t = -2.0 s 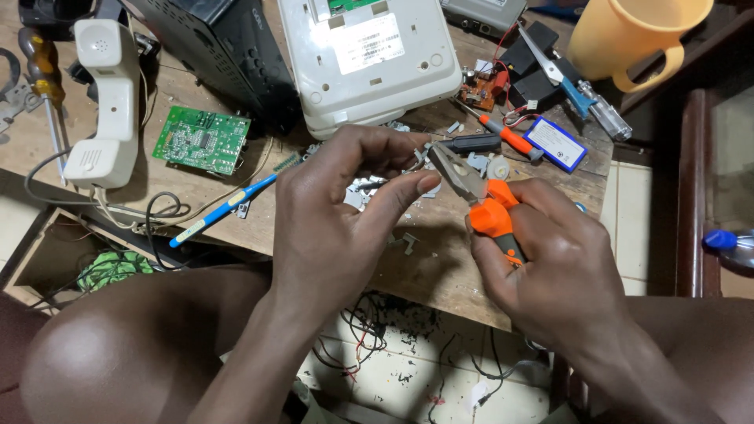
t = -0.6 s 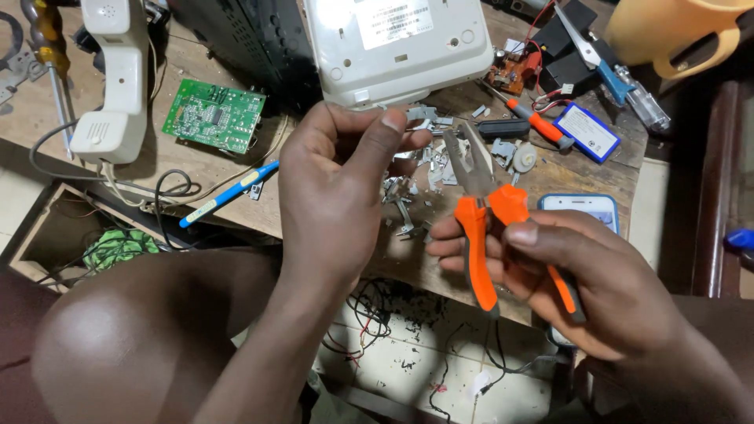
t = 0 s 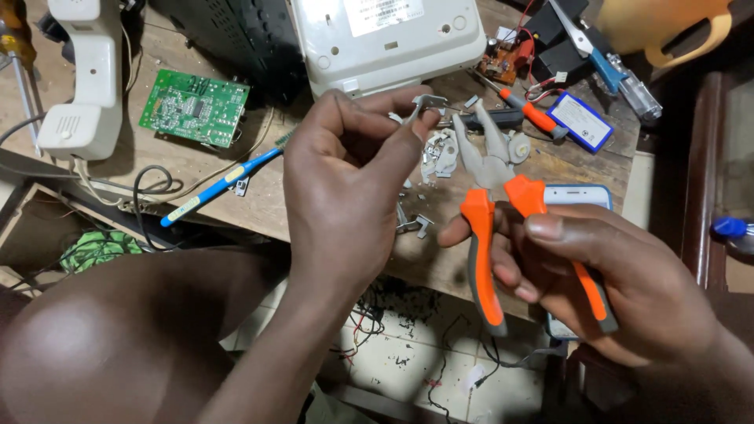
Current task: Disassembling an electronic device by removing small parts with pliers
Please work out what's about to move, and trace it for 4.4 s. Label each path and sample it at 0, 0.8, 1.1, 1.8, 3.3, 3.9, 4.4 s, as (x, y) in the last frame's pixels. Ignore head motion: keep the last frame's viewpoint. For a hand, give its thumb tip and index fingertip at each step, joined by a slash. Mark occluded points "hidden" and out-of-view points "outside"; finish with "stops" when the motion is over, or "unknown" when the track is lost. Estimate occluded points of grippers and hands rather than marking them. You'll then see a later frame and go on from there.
orange-handled pliers: (502, 200) (524, 181) (519, 183) (537, 175) (518, 177) (465, 225) (465, 220)
small grey metal bracket: (424, 105) (452, 121) (457, 123) (471, 120) (361, 91) (375, 91) (360, 80)
left hand: (428, 119)/(394, 139) (453, 144)/(426, 160) (453, 148)/(430, 163) (490, 154)/(452, 120) (377, 103)/(346, 107) (381, 108)/(365, 105) (371, 102)/(360, 94)
right hand: (533, 228)/(470, 247) (524, 206)/(546, 201) (522, 205)/(544, 206) (531, 193)/(535, 186) (537, 208)/(484, 192) (489, 259)/(425, 255) (486, 250)/(439, 245)

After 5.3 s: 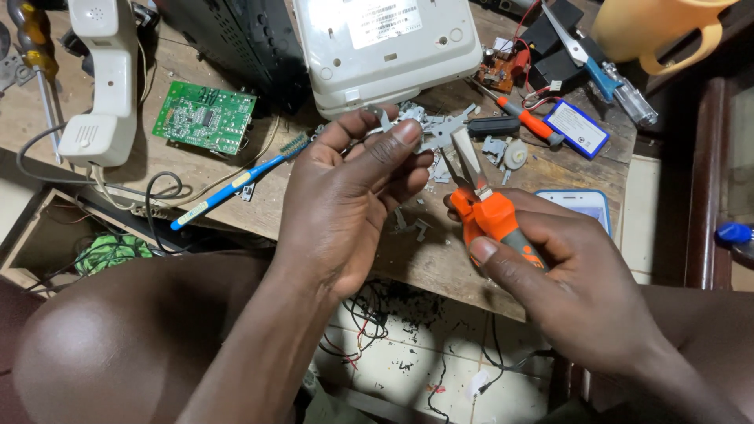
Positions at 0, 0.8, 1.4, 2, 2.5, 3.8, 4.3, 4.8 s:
orange-handled pliers: (485, 210) (484, 206) (487, 203) (490, 194) (494, 195) (487, 202) (474, 203) (473, 206)
small grey metal bracket: (406, 130) (442, 140) (441, 142) (447, 134) (425, 111) (454, 133) (447, 130) (416, 105)
left hand: (412, 132)/(388, 117) (424, 124)/(405, 139) (411, 120)/(413, 127) (412, 125)/(424, 128) (401, 123)/(396, 113) (442, 152)/(443, 183) (445, 140)/(430, 200) (405, 120)/(420, 154)
right hand: (474, 241)/(493, 273) (471, 229)/(478, 246) (470, 222)/(475, 249) (470, 205)/(471, 213) (473, 217)/(467, 205) (470, 220)/(475, 228) (454, 219)/(455, 215) (454, 230)/(433, 198)

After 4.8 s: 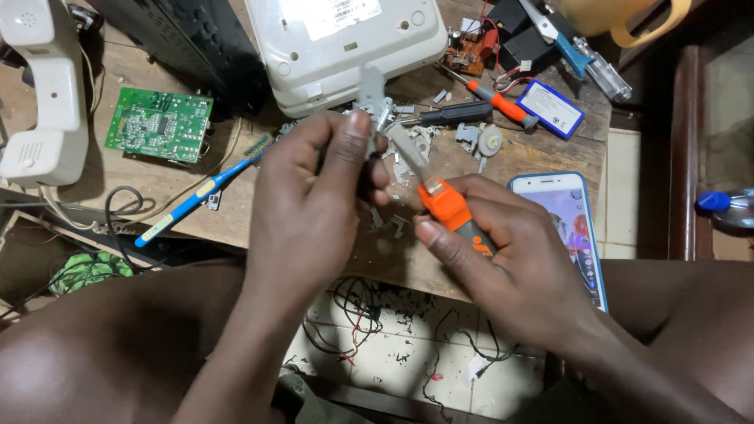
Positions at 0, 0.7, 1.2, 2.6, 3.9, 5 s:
orange-handled pliers: (443, 203) (441, 204) (437, 206) (457, 188) stops
small grey metal bracket: (372, 100) (374, 101) (363, 99) (388, 155) (397, 154) (401, 146)
left hand: (361, 118)/(383, 152) (378, 132)/(389, 153) (369, 128)/(379, 140) (402, 153)/(408, 97) (414, 163)/(408, 95) (433, 151)/(418, 136)
right hand: (424, 230)/(401, 197) (422, 234)/(403, 208) (420, 233)/(405, 213) (449, 215)/(460, 250) (444, 221)/(424, 175) (443, 218)/(453, 184)

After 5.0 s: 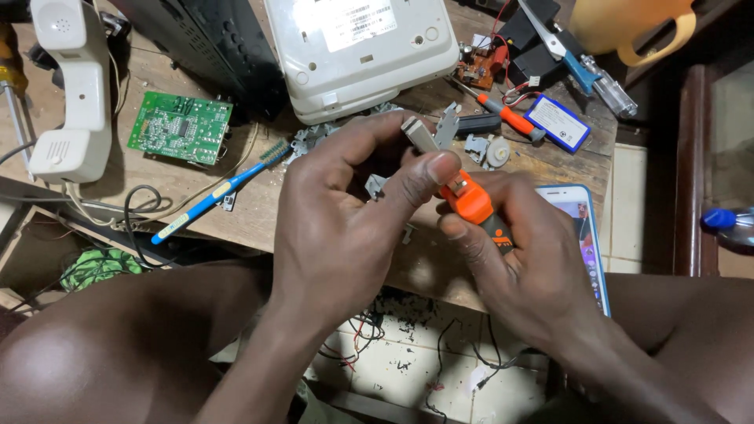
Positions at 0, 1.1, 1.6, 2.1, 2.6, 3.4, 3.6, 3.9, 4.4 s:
orange-handled pliers: (467, 198) (433, 208) (445, 194) (464, 158) (458, 181) (470, 184) (475, 183) (473, 191) (483, 187)
small grey metal bracket: (415, 153) (405, 160) (416, 149) (416, 101) (409, 108) (412, 123) (418, 124) stops
left hand: (447, 158)/(432, 144) (358, 145)/(499, 215) (366, 138)/(524, 212) (421, 110)/(416, 105) (397, 125)/(382, 135) (398, 138)/(376, 133) (405, 140)/(384, 133) (410, 143)/(395, 133) (411, 139)/(386, 136)
right hand: (453, 223)/(463, 191) (406, 230)/(421, 265) (412, 207)/(427, 240) (451, 193)/(482, 155) (445, 204)/(459, 238) (461, 206)/(447, 214) (465, 200)/(446, 212) (474, 197)/(447, 240) (461, 199)/(479, 220)

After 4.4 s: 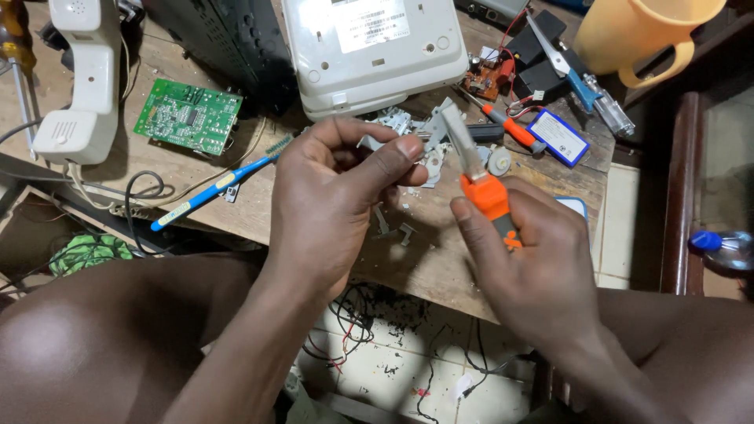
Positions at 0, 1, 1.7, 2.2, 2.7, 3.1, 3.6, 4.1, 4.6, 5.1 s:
orange-handled pliers: (483, 194) (483, 198) (479, 203) (537, 186) (509, 201) (530, 192) (560, 169) (569, 165) stops
small grey metal bracket: (429, 131) (411, 142) (442, 125) (482, 145) (447, 163) (434, 168) (455, 174) (433, 150) stops
left hand: (418, 143)/(393, 139) (407, 141)/(391, 152) (391, 151)/(379, 129) (416, 184)/(422, 162) (446, 170)/(443, 173) (429, 175)/(426, 182) (449, 178)/(447, 175) (428, 157)/(423, 154) (419, 151)/(412, 138) (422, 151)/(418, 131)
right hand: (462, 205)/(477, 226) (469, 210)/(501, 224) (479, 217)/(455, 251) (529, 200)/(517, 230) (500, 227)/(488, 244) (527, 216)/(502, 211) (561, 185)/(527, 183) (571, 179)/(536, 173) (579, 182)/(539, 179) (583, 176)/(544, 190)

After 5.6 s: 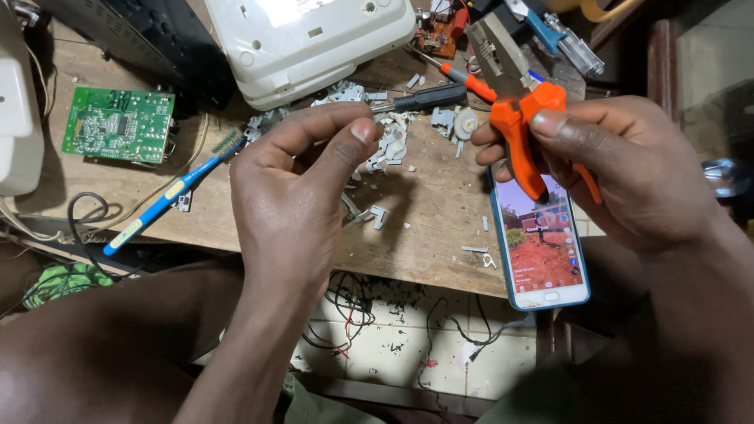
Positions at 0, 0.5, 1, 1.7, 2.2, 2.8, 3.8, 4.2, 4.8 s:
orange-handled pliers: (525, 113) (522, 114) (490, 133) (428, 166) (425, 167) (423, 175) (425, 170) stops
small grey metal bracket: (372, 124) (373, 121) (383, 119) (359, 98) (383, 115) (386, 123) (387, 118) stops
left hand: (369, 127)/(367, 110) (374, 132)/(356, 112) (370, 131)/(368, 111) (345, 114)/(333, 99) (375, 127)/(370, 116) (377, 132)/(378, 119) (382, 130)/(376, 119) (381, 130)/(379, 117) (389, 132)/(382, 122)
right hand: (541, 127)/(490, 125) (536, 129)/(488, 129) (510, 149)/(459, 154) (426, 189)/(392, 167) (428, 190)/(435, 233) (415, 200)/(388, 187) (418, 195)/(394, 179) (415, 197)/(391, 176) (406, 189)/(433, 225)

